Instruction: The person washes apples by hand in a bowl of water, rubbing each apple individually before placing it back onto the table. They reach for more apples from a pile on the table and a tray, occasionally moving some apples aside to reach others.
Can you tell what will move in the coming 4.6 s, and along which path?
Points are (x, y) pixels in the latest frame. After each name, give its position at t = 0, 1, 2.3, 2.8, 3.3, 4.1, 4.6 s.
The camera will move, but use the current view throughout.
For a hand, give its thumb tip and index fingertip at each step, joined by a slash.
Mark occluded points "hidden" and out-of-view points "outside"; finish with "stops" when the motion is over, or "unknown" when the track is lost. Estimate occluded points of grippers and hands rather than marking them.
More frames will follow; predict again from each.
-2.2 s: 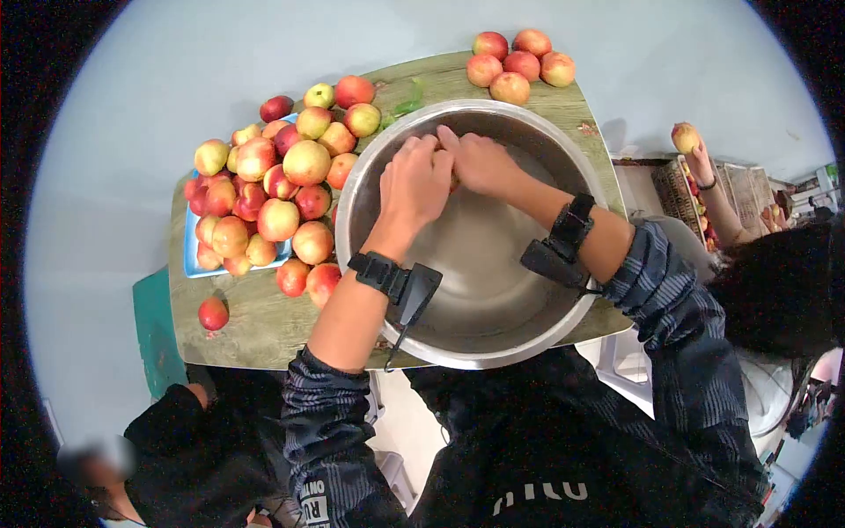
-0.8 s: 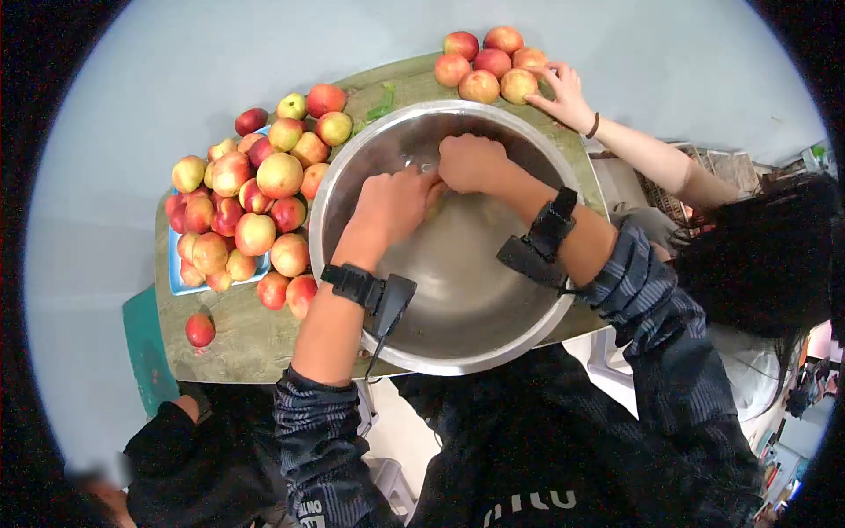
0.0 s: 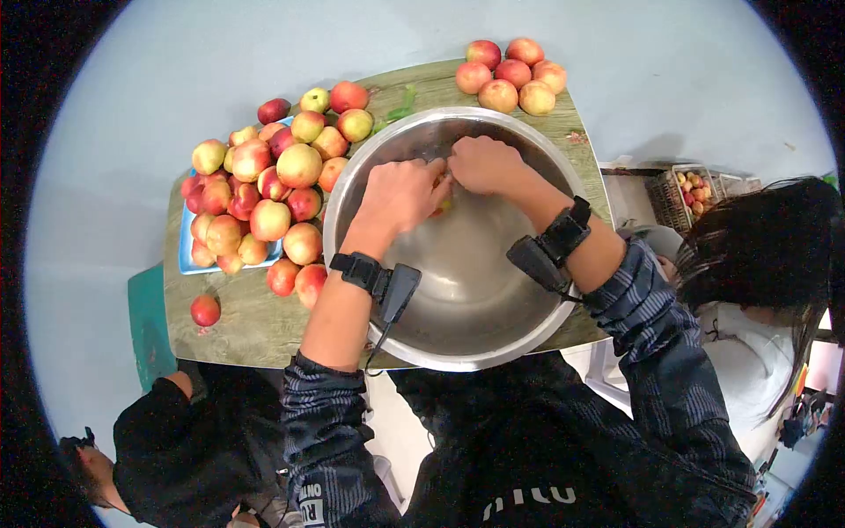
red and yellow apple: (442, 199) (438, 165) (212, 166) (220, 165) stops
left hand: (446, 185)/(435, 172) (438, 150)/(426, 136) (227, 166)/(205, 152) (326, 141)/(327, 128) (430, 184)/(435, 163) (449, 199)/(440, 186) (453, 201)/(440, 186)
right hand: (458, 164)/(464, 164) (431, 141)/(429, 132) (419, 140)/(419, 148) (448, 167)/(456, 156) (487, 94)/(485, 87) (489, 83)/(458, 69) (483, 89)/(462, 76)

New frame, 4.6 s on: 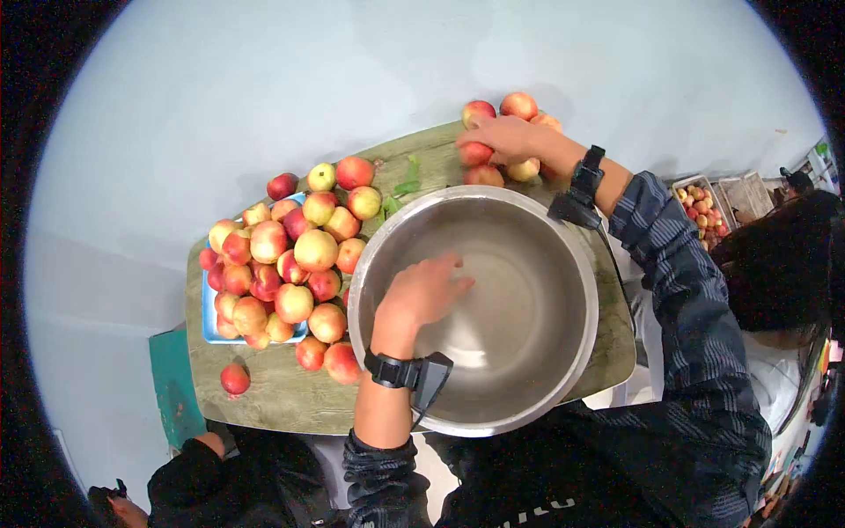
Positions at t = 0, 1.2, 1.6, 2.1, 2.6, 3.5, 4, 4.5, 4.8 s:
orange-red apple: (475, 152) (447, 260) (446, 262) (450, 261) (448, 268) (455, 257) (459, 251) (451, 244) (457, 264)
left hand: (466, 281)/(453, 264) (456, 289)/(434, 244) (448, 283)/(443, 235) (462, 281)/(445, 244) (456, 273)/(439, 256) (468, 272)/(445, 245) (465, 257)/(447, 247) (454, 251)/(441, 252) (453, 249)/(445, 253)
right hand: (483, 157)/(461, 145) (442, 282)/(459, 267) (467, 247)/(476, 251) (471, 252)/(467, 246) (474, 258)/(473, 254) (470, 263)/(468, 263) (474, 249)/(468, 244) (467, 250)/(456, 243) (465, 248)/(464, 244)

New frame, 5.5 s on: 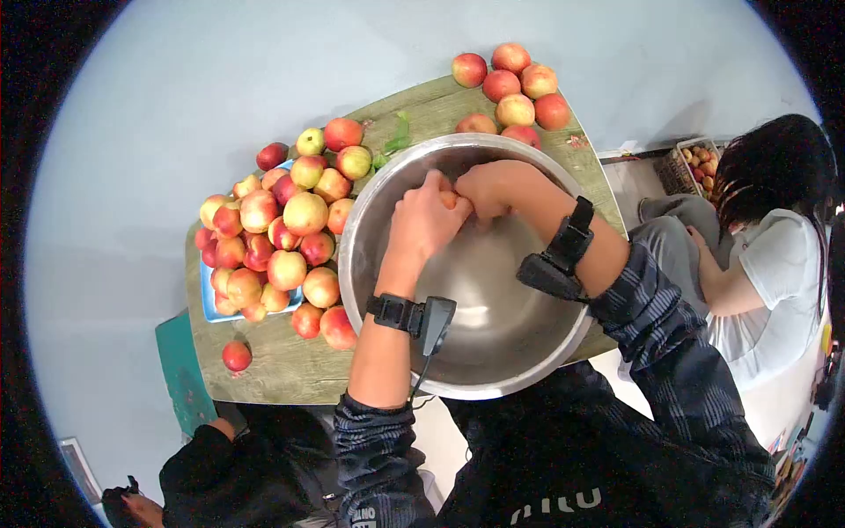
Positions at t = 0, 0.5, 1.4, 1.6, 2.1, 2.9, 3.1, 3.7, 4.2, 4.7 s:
orange-red apple: (449, 201) (455, 193) (463, 203) (465, 212) (462, 211) (431, 224) (412, 226) (338, 236) (234, 247) (235, 242)
left hand: (462, 202)/(444, 191) (449, 192)/(444, 194) (461, 220)/(454, 211) (469, 228)/(462, 202) (467, 227)/(460, 216) (445, 215)/(422, 233) (435, 218)/(410, 227) (366, 255)/(334, 222) (251, 257)/(210, 250) (380, 253)/(384, 243)
right hand: (489, 226)/(479, 217) (482, 227)/(486, 218) (479, 216)/(475, 216) (483, 223)/(480, 220) (477, 229)/(474, 221) (454, 215)/(454, 192) (451, 217)/(460, 202) (447, 219)/(456, 207) (450, 218)/(460, 208) (464, 229)/(465, 215)

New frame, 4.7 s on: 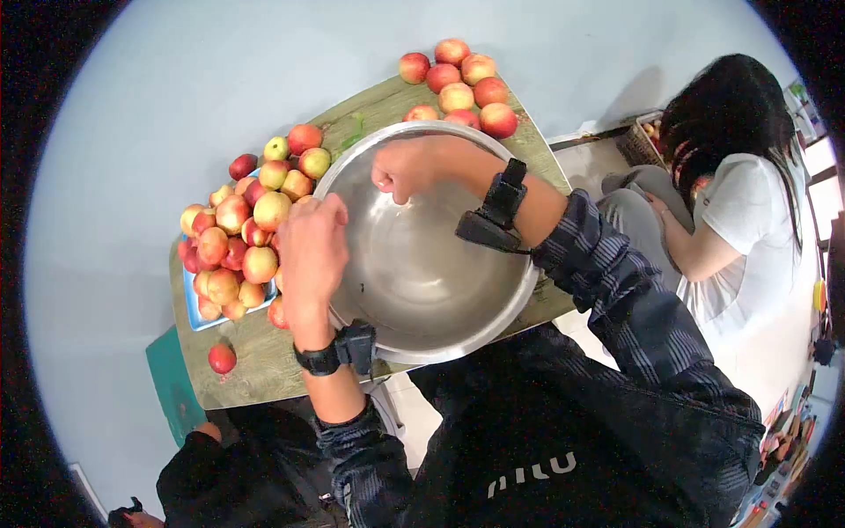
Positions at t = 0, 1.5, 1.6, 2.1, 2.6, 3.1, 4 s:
large red and yellow apple: (498, 120) (421, 155) (379, 171) (389, 192) (418, 185) (418, 185) (412, 179)
left hand: (333, 224)/(336, 216) (403, 207)/(380, 155) (405, 193)/(378, 143) (388, 213)/(372, 172) (425, 193)/(405, 176) (412, 188)/(398, 185) (415, 191)/(407, 183)
right hand: (408, 198)/(407, 186) (402, 161)/(444, 158) (351, 157)/(391, 182) (377, 173)/(406, 192) (435, 183)/(437, 187) (432, 186)/(428, 190) (428, 182)/(422, 182)

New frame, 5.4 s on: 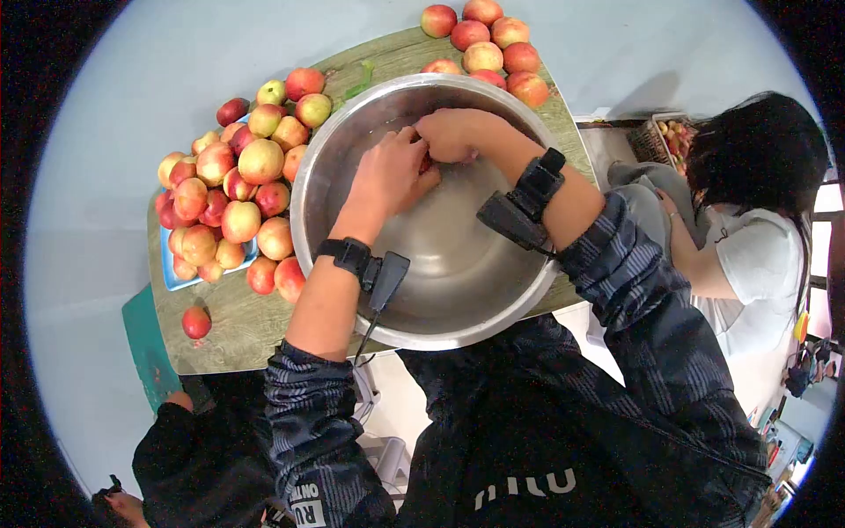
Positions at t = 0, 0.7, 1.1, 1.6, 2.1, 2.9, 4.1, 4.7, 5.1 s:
large red and yellow apple: (424, 158) (417, 158) (416, 143) (396, 139) (408, 169) (409, 146) (421, 157) (411, 156) (403, 156)
left hand: (430, 174)/(418, 160) (428, 166)/(419, 147) (412, 141)/(400, 142) (398, 127)/(391, 128) (398, 136)/(395, 142) (394, 136)/(391, 157) (395, 160)/(396, 153) (418, 189)/(393, 146) (403, 182)/(377, 154)
right hand: (440, 155)/(441, 159) (441, 150)/(441, 152) (437, 150)/(440, 153) (406, 180)/(412, 170) (424, 205)/(423, 179) (425, 179)/(412, 137) (437, 181)/(429, 162) (404, 178)/(421, 174) (419, 183)/(390, 147)

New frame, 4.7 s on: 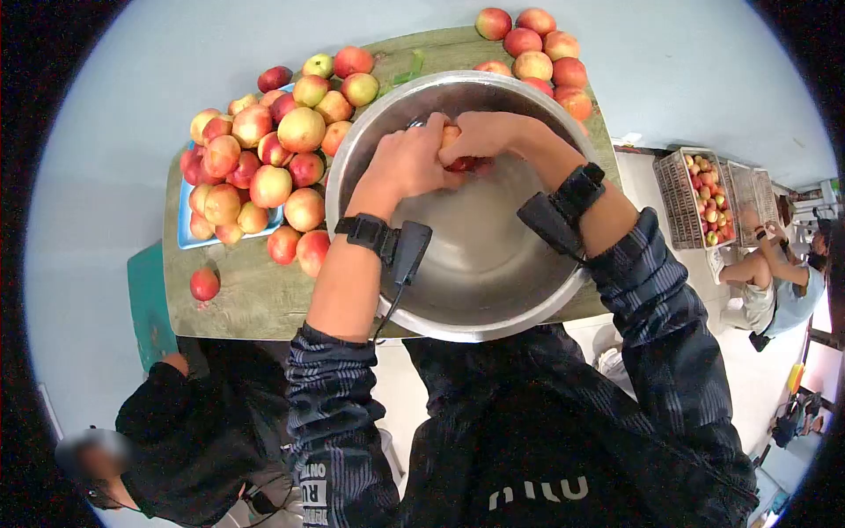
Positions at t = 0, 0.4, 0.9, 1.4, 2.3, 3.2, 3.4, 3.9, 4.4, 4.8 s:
left hand: (459, 181)/(440, 135) (444, 173)/(421, 141) (438, 175)/(427, 155) (458, 184)/(445, 165) (455, 160)/(436, 135) (452, 157)/(441, 125) (454, 158)/(442, 125) (459, 173)/(448, 130) (450, 156)/(445, 128) (456, 166)/(448, 133)
right hand: (448, 167)/(463, 167) (461, 175)/(436, 136) (467, 189)/(461, 156) (474, 183)/(462, 146) (470, 177)/(463, 126) (456, 152)/(465, 131) (463, 169)/(475, 162) (463, 175)/(470, 146) (463, 180)/(477, 166) (463, 154)/(465, 139)

